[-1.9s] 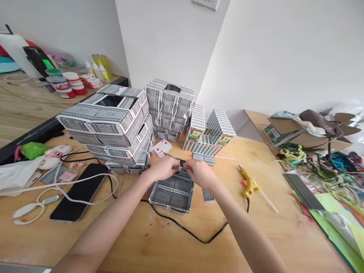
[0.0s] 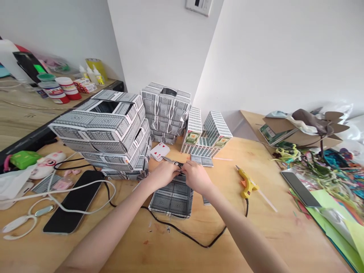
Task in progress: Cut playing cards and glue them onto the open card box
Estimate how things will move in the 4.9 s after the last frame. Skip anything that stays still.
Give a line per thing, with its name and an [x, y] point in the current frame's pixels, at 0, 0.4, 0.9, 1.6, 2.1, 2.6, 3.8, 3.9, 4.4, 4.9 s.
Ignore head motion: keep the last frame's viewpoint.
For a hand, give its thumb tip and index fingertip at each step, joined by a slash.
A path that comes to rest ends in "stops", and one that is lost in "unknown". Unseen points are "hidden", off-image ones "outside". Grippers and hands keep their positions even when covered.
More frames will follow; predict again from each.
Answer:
open gray playing-card box: [172, 196] [177, 199] [180, 201] [182, 200] [183, 201] [183, 200] [182, 201] stops
left hand: [179, 173]/[181, 176] [176, 175]/[175, 179] [179, 171]/[187, 163] [178, 167]/[182, 167] [178, 168]/[184, 171] [178, 170]/[184, 171] [177, 170]/[182, 172] [178, 170]/[182, 173] [180, 171]/[182, 173] [175, 170]/[179, 172]
right hand: [186, 172]/[182, 173] [202, 167]/[198, 166] [190, 176]/[182, 170] [192, 174]/[184, 172] [192, 174]/[184, 172] [192, 173]/[185, 171] [192, 174]/[184, 172] stops

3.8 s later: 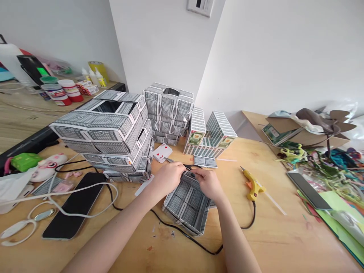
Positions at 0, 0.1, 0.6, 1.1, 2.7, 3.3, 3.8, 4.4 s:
open gray playing-card box: [187, 203] [187, 203] [187, 205] [187, 206] [185, 209] [183, 210] stops
left hand: [182, 172]/[187, 173] [183, 171]/[187, 174] [184, 172]/[187, 174] [179, 171]/[184, 174] [179, 173]/[185, 174] [179, 176]/[183, 175] [180, 179]/[183, 174] [178, 178]/[180, 183]
right hand: [197, 175]/[188, 173] [197, 175]/[188, 173] [196, 176]/[187, 174] [195, 176]/[186, 175] [192, 178]/[186, 177] [189, 178]/[187, 178] stops

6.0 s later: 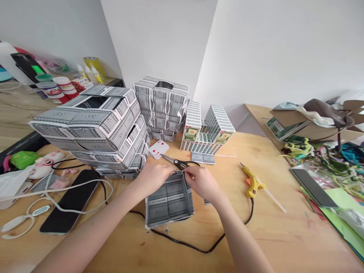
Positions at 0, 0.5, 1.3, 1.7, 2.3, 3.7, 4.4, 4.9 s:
left hand: [171, 173]/[177, 172] [171, 174]/[172, 176] [173, 174]/[175, 177] [173, 175]/[174, 179] [173, 175]/[174, 179] [175, 176]/[183, 175] [176, 178]/[185, 172] [176, 179]/[190, 174]
right hand: [187, 174]/[183, 177] [190, 177]/[185, 179] [191, 179]/[187, 184] [190, 179]/[184, 181] [189, 175]/[185, 176] [183, 187]/[192, 203] [192, 181]/[189, 176] [197, 182]/[188, 177]

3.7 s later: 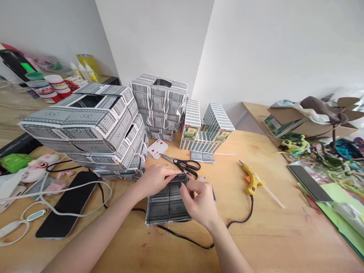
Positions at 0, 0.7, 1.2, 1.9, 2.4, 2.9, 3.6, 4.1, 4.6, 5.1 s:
left hand: [176, 176]/[183, 174] [177, 178]/[186, 171] [177, 178]/[190, 173] [176, 178]/[189, 174] [184, 177]/[184, 175] [182, 174]/[183, 176] stops
right hand: [184, 186]/[194, 202] [193, 180]/[189, 175] [198, 181]/[188, 176] [196, 182]/[188, 176] [191, 177]/[187, 175] [193, 178]/[187, 175] [197, 180]/[188, 177] [193, 180]/[187, 178] [194, 181]/[187, 184] [194, 183]/[188, 184]

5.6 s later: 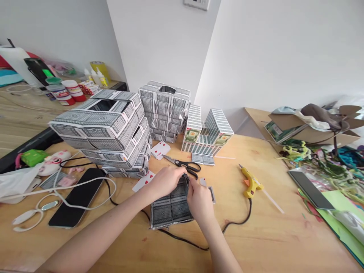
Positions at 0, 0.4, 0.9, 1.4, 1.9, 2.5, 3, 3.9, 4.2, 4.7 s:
open gray playing-card box: [173, 202] [173, 203] [172, 201] [174, 195] [175, 196] [174, 196] [174, 197] [173, 194] [174, 197] [173, 203]
left hand: [182, 175]/[185, 178] [183, 175]/[185, 178] [167, 181]/[172, 169] [167, 171]/[174, 171] [168, 171]/[174, 172] [170, 173]/[175, 172] [170, 172]/[174, 171] [166, 171]/[171, 172] [162, 176]/[165, 176] [167, 177]/[173, 170]
right hand: [192, 185]/[187, 182] [192, 184]/[188, 182] [187, 185]/[187, 170] [183, 170]/[179, 172] [181, 171]/[178, 170] [182, 170]/[178, 168] [181, 171]/[178, 169] [197, 167]/[189, 163] [193, 171]/[185, 168] [186, 177]/[180, 170]

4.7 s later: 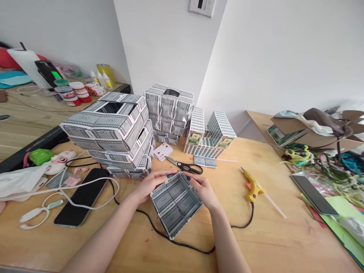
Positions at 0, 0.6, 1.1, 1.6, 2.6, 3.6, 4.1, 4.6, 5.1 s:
left hand: [170, 178]/[176, 172] [174, 178]/[180, 173] [174, 178]/[180, 173] [174, 178]/[181, 173] [169, 174]/[174, 168] [171, 169]/[177, 170] [172, 169]/[178, 170] [165, 169]/[173, 169] [168, 172]/[175, 172]
right hand: [189, 179]/[183, 172] [188, 177]/[181, 172] [187, 177]/[181, 172] [186, 178]/[180, 173] [195, 173]/[189, 169] [186, 176]/[183, 177] [185, 175]/[184, 180] [198, 172]/[191, 171] [192, 174]/[185, 172]

